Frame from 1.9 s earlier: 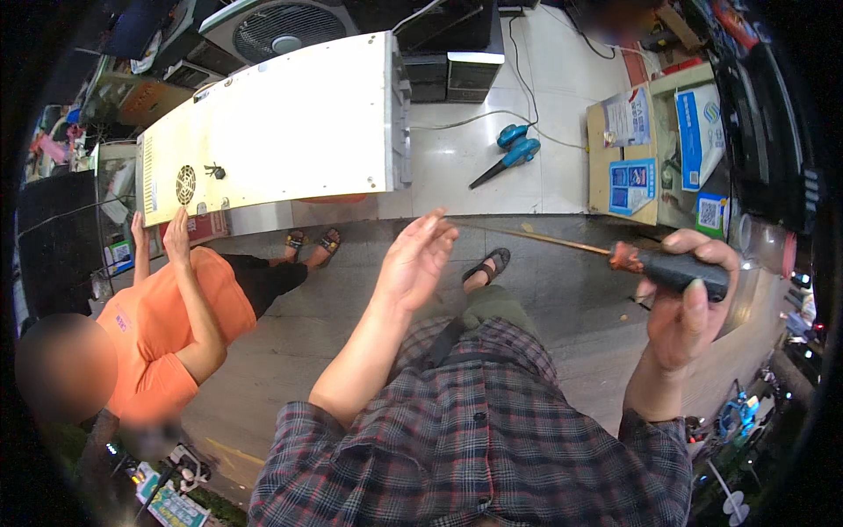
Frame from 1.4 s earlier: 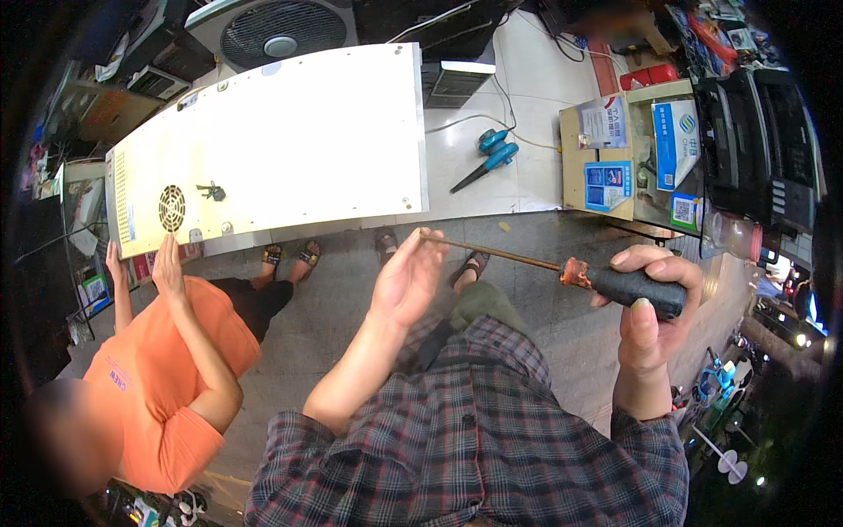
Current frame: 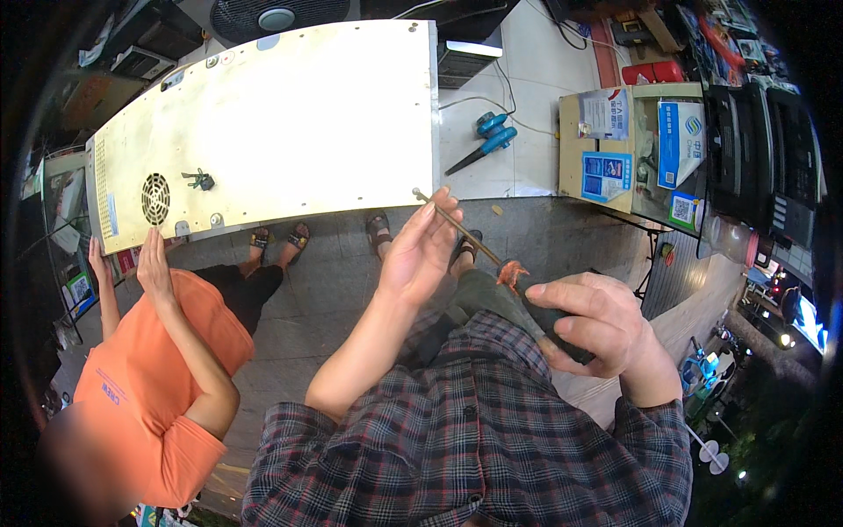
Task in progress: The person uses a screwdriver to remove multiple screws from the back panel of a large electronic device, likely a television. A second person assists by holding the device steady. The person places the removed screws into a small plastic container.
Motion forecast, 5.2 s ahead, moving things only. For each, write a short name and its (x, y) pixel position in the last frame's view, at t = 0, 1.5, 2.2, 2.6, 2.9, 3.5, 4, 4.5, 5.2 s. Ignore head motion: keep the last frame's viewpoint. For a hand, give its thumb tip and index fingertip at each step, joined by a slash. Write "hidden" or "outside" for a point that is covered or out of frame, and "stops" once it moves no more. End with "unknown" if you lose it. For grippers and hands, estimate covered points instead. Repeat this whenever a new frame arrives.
long screwdriver with black and orange handle: (508, 271) (475, 210) (471, 203) (468, 211) (424, 216) (436, 216) (447, 211) (461, 197) (450, 213)
small metal screw: (418, 194) (360, 208) (357, 211) (349, 214) (350, 213) (363, 203) (360, 198) (365, 193) (372, 177)
left hand: (423, 210)/(443, 191) (431, 195)/(445, 190) (423, 194)/(437, 190) (426, 196)/(440, 194) (423, 203)/(445, 202) (366, 199)/(392, 187) (371, 177)/(388, 166) (374, 175)/(391, 163) unknown
right hand: (537, 340)/(561, 329) (526, 286)/(499, 238) (546, 263)/(509, 192) (538, 295)/(488, 219) (528, 273)/(483, 210) (549, 276)/(474, 230) (530, 269)/(525, 201) (547, 257)/(526, 184) (521, 287)/(504, 218)

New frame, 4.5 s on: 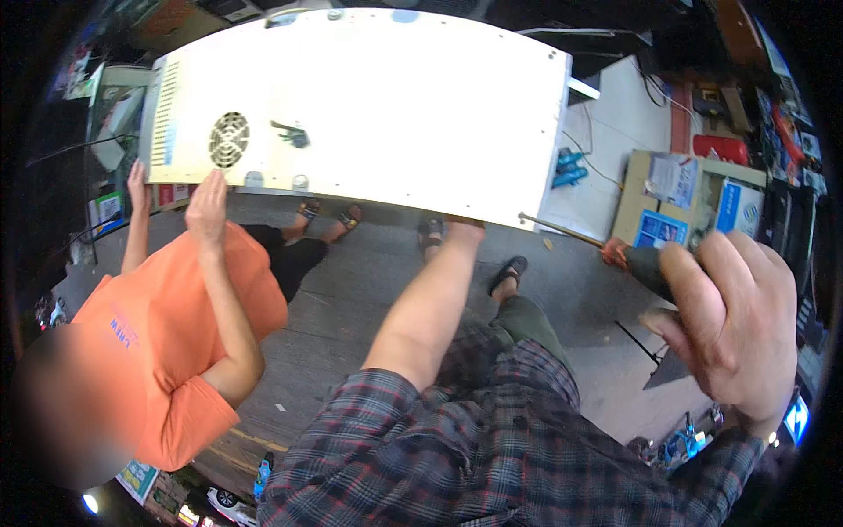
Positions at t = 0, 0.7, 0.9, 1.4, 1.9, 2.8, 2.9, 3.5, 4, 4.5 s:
long screwdriver with black and orange handle: (614, 252) (600, 263) (608, 258) (603, 245) (607, 261) (610, 249) (610, 259) (599, 262) (593, 249) (603, 253)
small metal screw: (522, 216) (513, 216) (511, 222) (509, 214) (517, 215) (509, 214) (516, 216) (511, 213) (504, 211) (511, 211)
right hand: (663, 321)/(675, 262) (636, 341)/(655, 286) (650, 335)/(651, 288) (632, 346)/(671, 273) (635, 334)/(657, 285) (648, 306)/(668, 269) (632, 332)/(670, 285) (631, 320)/(653, 285) (638, 308)/(651, 269) (652, 310)/(642, 279)

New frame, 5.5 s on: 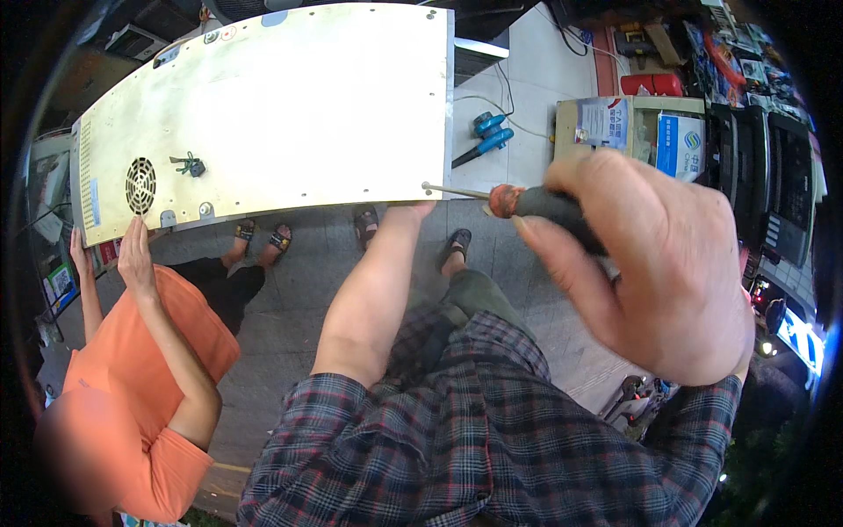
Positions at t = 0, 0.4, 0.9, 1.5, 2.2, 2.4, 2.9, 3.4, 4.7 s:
long screwdriver with black and orange handle: (502, 200) (485, 222) (559, 228) (537, 244) (491, 255) (488, 253) (488, 254) (502, 249) (545, 17)
left hand: (397, 159)/(414, 147) (397, 159)/(412, 147) (418, 200)/(434, 199) (442, 208)/(462, 199) (389, 178)/(418, 170) (384, 160)/(412, 151) (387, 157)/(413, 148) (395, 157)/(419, 148) (455, 7)/outside
right hand: (564, 258)/(558, 205) (551, 268)/(522, 248) (610, 288)/(631, 237) (592, 306)/(609, 264) (560, 309)/(533, 301) (559, 287)/(527, 293) (541, 315)/(522, 285) (558, 319)/(557, 267) (613, 40)/(613, 10)

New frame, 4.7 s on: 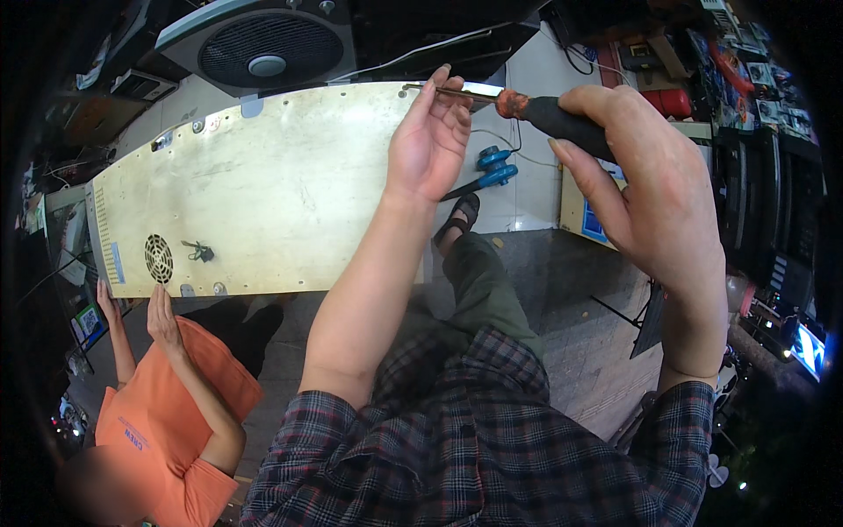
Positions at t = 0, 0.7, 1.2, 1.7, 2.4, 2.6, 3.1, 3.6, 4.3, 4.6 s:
long screwdriver with black and orange handle: (508, 103) (501, 94) (434, 38) (441, 32) (431, 29) (439, 28) (431, 18) (425, 29) (416, 40) (415, 45)
left hand: (422, 86)/(444, 71) (422, 87)/(449, 75) (432, 120)/(392, 75) (432, 116)/(390, 78) (425, 115)/(392, 74) (389, 106)/(372, 68) (425, 75)/(423, 55) (413, 61)/(416, 44) (407, 69)/(406, 52) (406, 72)/(408, 55)
right hand: (572, 148)/(575, 106) (570, 129)/(562, 84) outside outside outside outside outside outside outside outside

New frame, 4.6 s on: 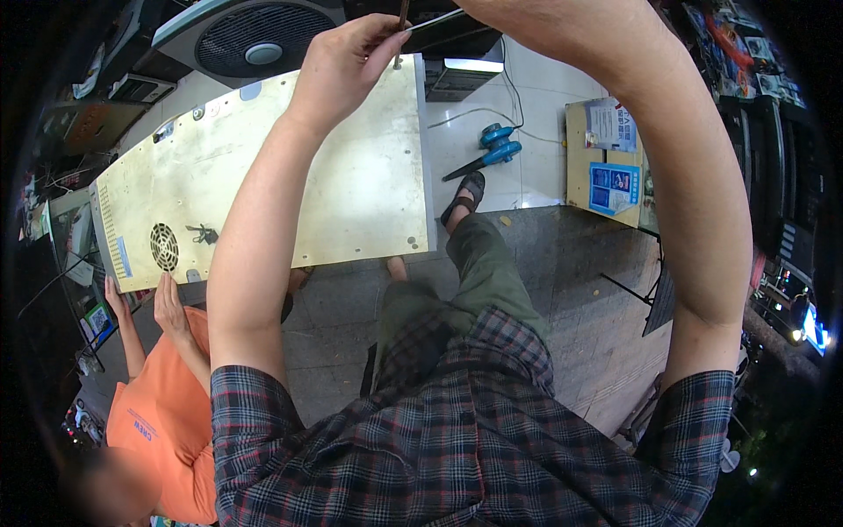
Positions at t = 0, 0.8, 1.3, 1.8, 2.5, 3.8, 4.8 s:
long screwdriver with black and orange handle: (403, 11) (406, 24) (650, 289) (707, 278) hidden (469, 328) (172, 279)
small round clear plastic container of screws: hidden hidden hidden (718, 250) (682, 274) (296, 269) (191, 194)
left hand: (399, 41)/(400, 27) (404, 38)/(410, 23) (461, 287)/(468, 251) (501, 310)/(502, 292) (660, 259)/(652, 246) (267, 271)/(284, 240) (181, 202)/(190, 180)
right hand: outside outside (658, 265)/(650, 256) (706, 269)/(716, 269) (666, 296)/(674, 290) (608, 402)/(624, 321) (156, 381)/(154, 292)

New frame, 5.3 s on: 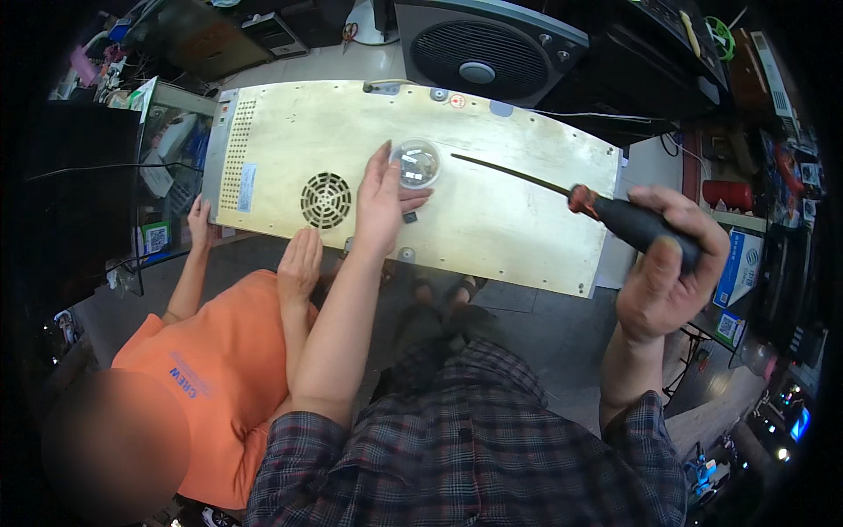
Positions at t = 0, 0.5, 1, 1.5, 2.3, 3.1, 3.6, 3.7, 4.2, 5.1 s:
long screwdriver with black and orange handle: (580, 199) (493, 176) (489, 181) (587, 243) (452, 236) (247, 203) (243, 200) (240, 201) (179, 239) (188, 232)
small metal screw: hidden hidden (409, 174) (420, 183) (327, 224) (183, 247) stops
left hand: (395, 162)/(391, 147) (369, 258)/(359, 237) (394, 269)/(388, 246) (396, 189)/(420, 171) (315, 226)/(328, 218) (245, 216)/(250, 201) (249, 215)/(252, 199) (247, 214)/(251, 199) (211, 207)/(197, 208) (198, 214)/(198, 210)
right hand: (651, 248)/(672, 207) (530, 193)/(561, 154) (529, 200)/(561, 159) (693, 312)/(711, 237) (556, 276)/(568, 211) (232, 219)/(210, 196) (218, 219)/(200, 195) (212, 220)/(194, 198) (138, 237)/(133, 213) (158, 225)/(146, 199)

